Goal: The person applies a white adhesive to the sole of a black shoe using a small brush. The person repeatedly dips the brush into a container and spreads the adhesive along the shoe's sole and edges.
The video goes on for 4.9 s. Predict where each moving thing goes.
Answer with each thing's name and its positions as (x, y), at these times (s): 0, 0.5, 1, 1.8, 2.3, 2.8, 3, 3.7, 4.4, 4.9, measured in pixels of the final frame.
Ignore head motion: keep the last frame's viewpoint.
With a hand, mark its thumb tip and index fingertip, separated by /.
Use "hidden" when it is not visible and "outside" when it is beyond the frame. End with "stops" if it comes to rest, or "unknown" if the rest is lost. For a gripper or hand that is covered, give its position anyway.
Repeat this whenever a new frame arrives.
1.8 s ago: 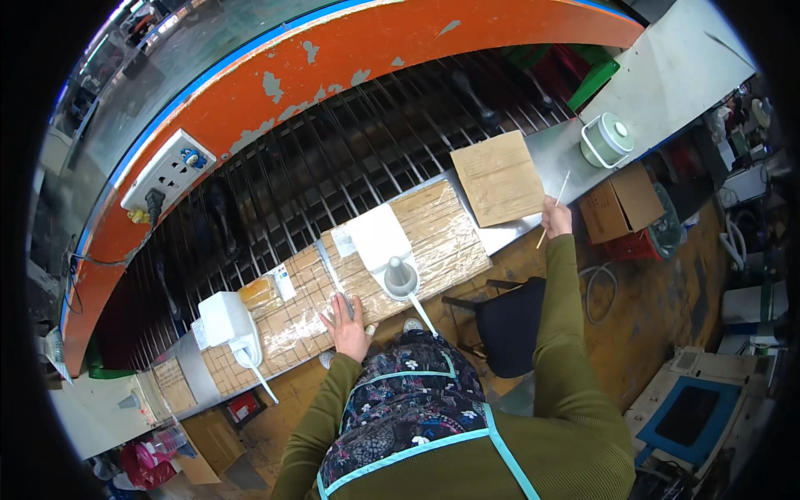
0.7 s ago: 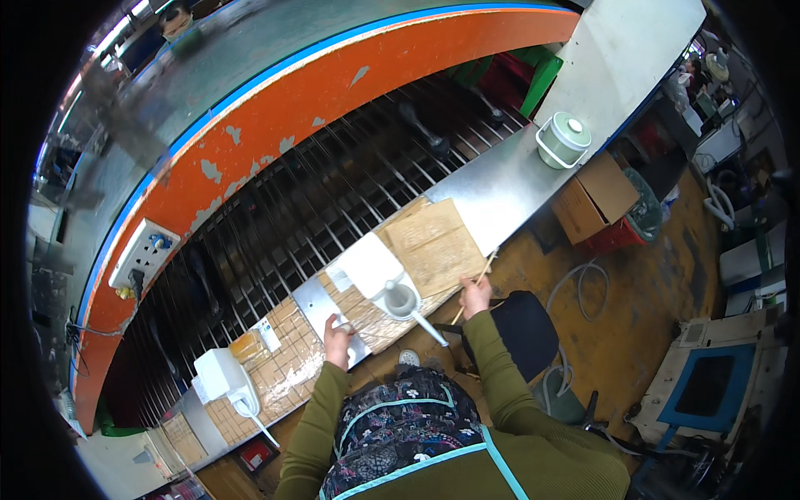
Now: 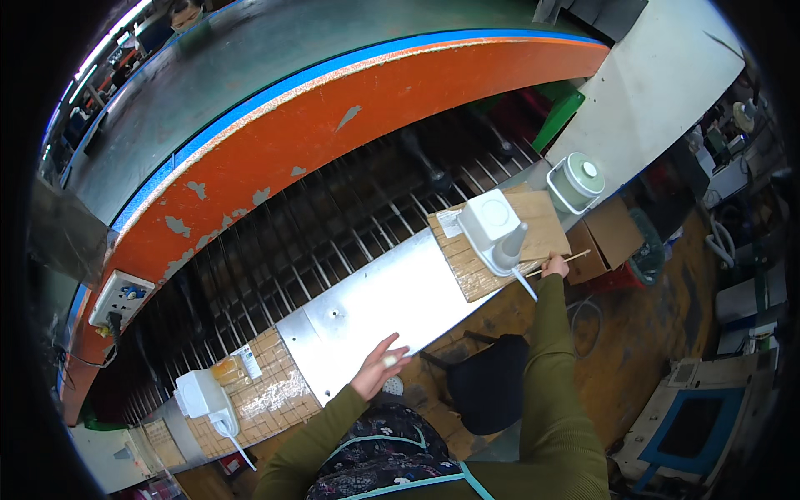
thin wooden stick: (560, 262) (574, 224) (541, 240) (480, 279) (483, 275) (512, 285) (511, 292) (547, 268) hidden hidden
white glue brush: (241, 451) (241, 451) (241, 451) (241, 451) (241, 451) (241, 451) (241, 451) (241, 451) (241, 451) (261, 438)
amber tape-wrapped pad: (226, 370) (226, 370) (226, 370) (226, 370) (226, 370) (226, 370) (226, 370) (226, 370) (226, 370) (241, 362)
left hand: (397, 353)/(396, 335) (358, 383)/(359, 365) (356, 392)/(356, 374) (361, 387)/(361, 366) (363, 385)/(365, 363) (407, 338)/(399, 312) (445, 295)/(434, 267) (451, 309)/(441, 280) (276, 428)/(267, 416) (215, 445)/(206, 441)
right hand: (549, 251)/(552, 252) (562, 236)/(563, 235) (531, 250)/(542, 237) (472, 280)/(474, 262) (471, 270)/(476, 262) (495, 287)/(503, 291) (493, 289)/(500, 293) (546, 282)/(547, 280) (559, 243)/(564, 234) (343, 361)/(353, 359)

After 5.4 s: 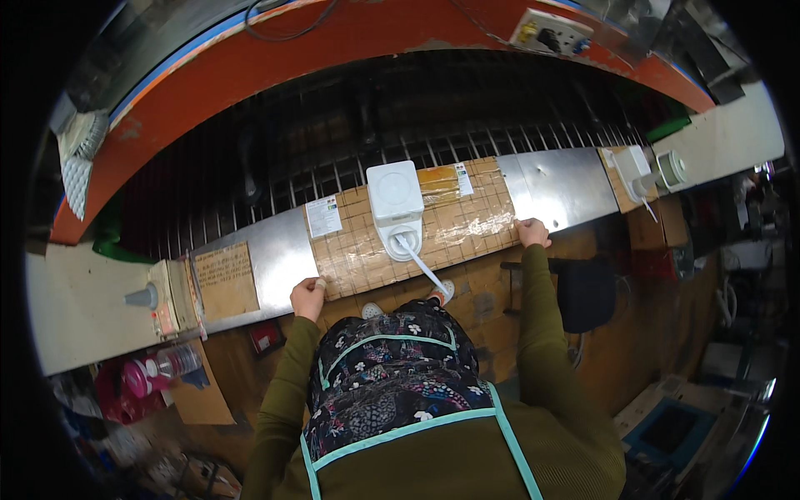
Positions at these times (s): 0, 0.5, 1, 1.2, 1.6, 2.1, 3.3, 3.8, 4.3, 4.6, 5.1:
amber tape-wrapped pad: (439, 181) (438, 182) (436, 183) (438, 182) (442, 182) (442, 182) (485, 186) (498, 192) stops
left hand: (321, 280)/(319, 281) (326, 279)/(324, 282) (322, 277)/(318, 281) (328, 274)/(322, 280) (301, 289)/(304, 281) (313, 294)/(316, 283) (339, 284)/(325, 238) (346, 247)/(332, 200) (350, 247)/(341, 195) (349, 246)/(339, 194) (385, 245)/(379, 212)
right hand: (514, 222)/(522, 227) (516, 224)/(524, 229) (512, 224)/(518, 230) (515, 224)/(522, 227) (471, 281)/(482, 276) (454, 253)/(468, 243) (480, 202)/(484, 179) (379, 207)/(412, 158) (404, 209)/(422, 156) (402, 210)/(421, 158) (349, 219)/(344, 199)

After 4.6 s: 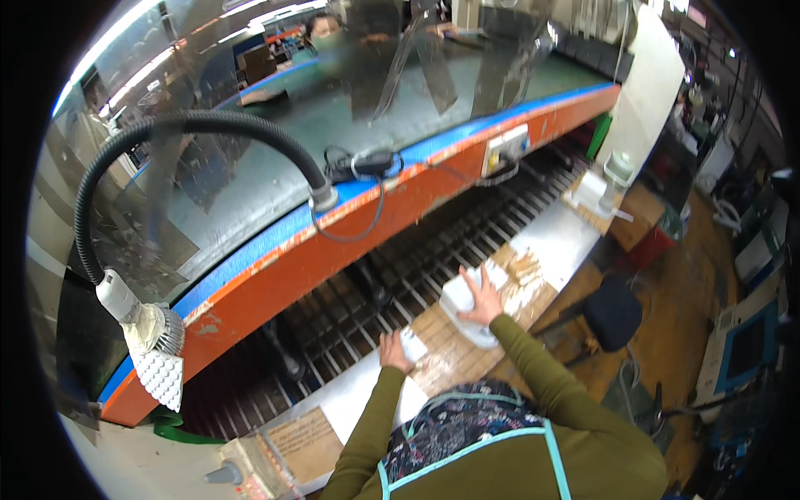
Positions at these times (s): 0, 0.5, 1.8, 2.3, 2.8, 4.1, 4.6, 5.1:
left hand: (424, 367)/(395, 328) (453, 354)/(436, 330) (460, 365)/(443, 339) (457, 357)/(437, 331) (452, 355)/(433, 331) (441, 360)/(424, 335) (448, 354)/(428, 330) (431, 350)/(423, 337)
right hand: (461, 317)/(461, 269) (422, 342)/(411, 328) (432, 360)/(420, 349) (429, 356)/(415, 345) (428, 355)/(415, 343) (420, 357)/(410, 347) (424, 354)/(412, 345) (416, 344)/(407, 333)

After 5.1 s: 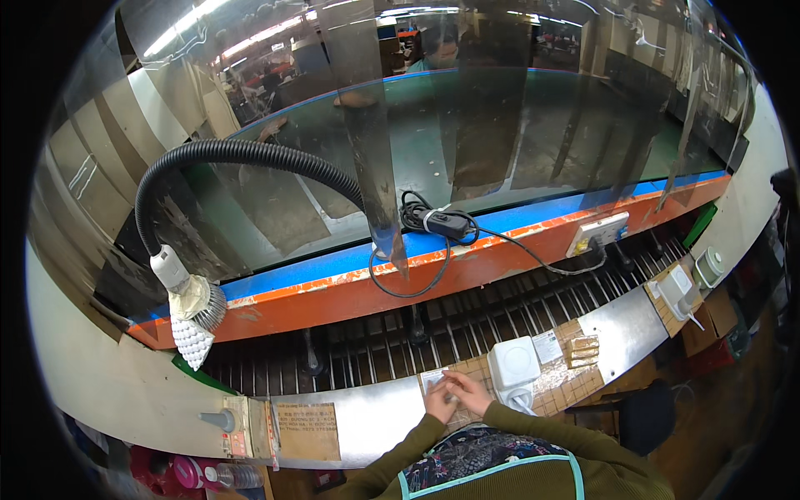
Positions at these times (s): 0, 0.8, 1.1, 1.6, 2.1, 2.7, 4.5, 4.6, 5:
left hand: (461, 396)/(458, 381) (446, 393)/(445, 391) (439, 386)/(447, 385) (467, 409)/(466, 402) (471, 425)/(469, 425) (471, 417)/(477, 409) (483, 404)/(482, 399) (483, 403)/(482, 399) (471, 385)/(466, 387)
right hand: (447, 387)/(444, 373) (456, 399)/(450, 384) (506, 352)/(488, 338) (509, 396)/(496, 370) (496, 448)/(511, 397) (549, 406)/(526, 381) (563, 404)/(545, 366) (560, 407)/(546, 366) (547, 400)/(533, 365)

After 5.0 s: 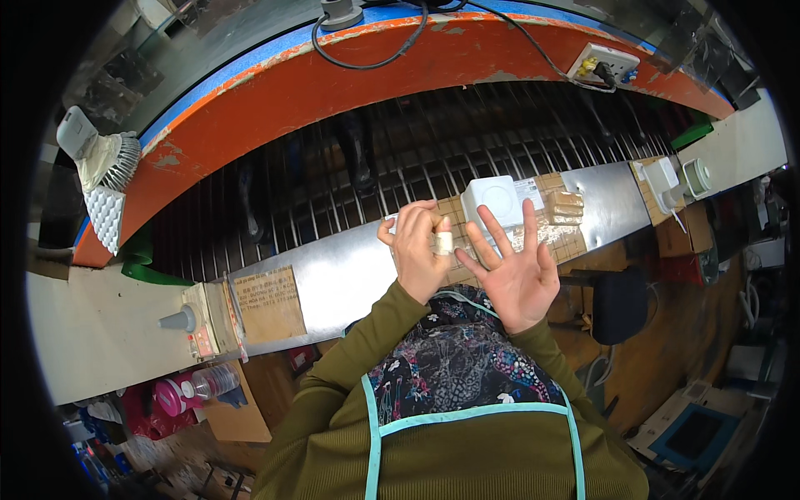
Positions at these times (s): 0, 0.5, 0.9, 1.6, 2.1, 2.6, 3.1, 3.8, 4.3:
black shoe on teal last: hidden hidden hidden hidden (611, 117) (611, 117) (611, 117) (603, 129) (611, 178)
left hand: (448, 222)/(443, 225) (464, 239)/(465, 232) (452, 234)/(450, 231) (456, 231)/(455, 218) (452, 234)/(450, 227) (429, 210)/(432, 211) (426, 225)/(421, 217) (440, 217)/(439, 212) (475, 240)/(506, 241)
right hand: (547, 243)/(524, 200) (543, 243)/(527, 202) (476, 274)/(507, 200) (479, 276)/(510, 200) (486, 260)/(507, 196) (542, 175)/(550, 148) (577, 145)/(596, 128) (578, 123)/(583, 113) (572, 238)/(559, 180)

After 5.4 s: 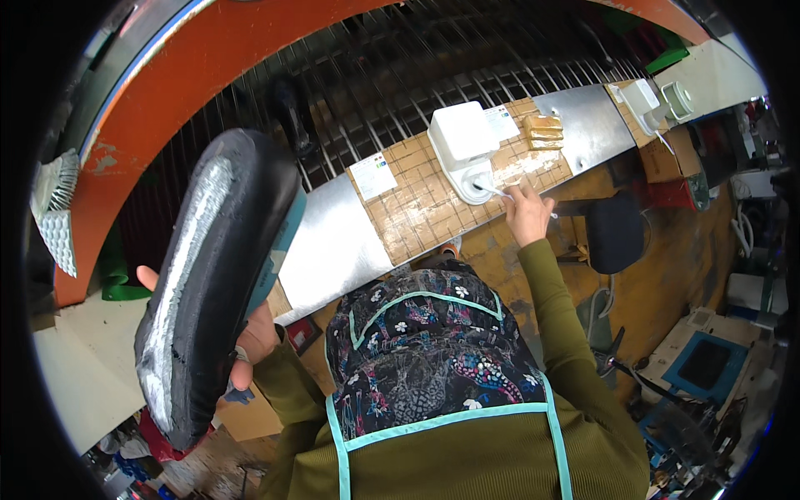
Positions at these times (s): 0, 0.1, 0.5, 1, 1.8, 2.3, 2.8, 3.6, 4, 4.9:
white glue brush: (504, 194) (511, 201) (503, 187) (502, 193) (480, 174) (452, 52) (454, 85) (465, 164) (466, 194) (440, 139)
black shoe on teal last: (215, 281) (219, 284) (234, 264) (280, 256) (390, 298) (344, 358) (385, 335) (378, 290) (367, 275) (311, 297)
left hand: (237, 386)/(162, 272) (243, 390)/(157, 282) (270, 355)/(210, 264) (188, 282)/(213, 187) (414, 202)/(403, 194) (408, 212)/(397, 216) (396, 202)/(391, 207) (383, 202)/(370, 194) (377, 197)/(363, 193) (374, 200)/(356, 192)
right hand: (507, 198)/(508, 194) (513, 202)/(515, 200) (504, 188)/(506, 187) (510, 192)/(509, 198) (492, 192)/(493, 164) (480, 82)/(477, 52) (482, 97)/(473, 72) (491, 165)/(479, 145) (493, 184)/(485, 167) (471, 140)/(461, 120)

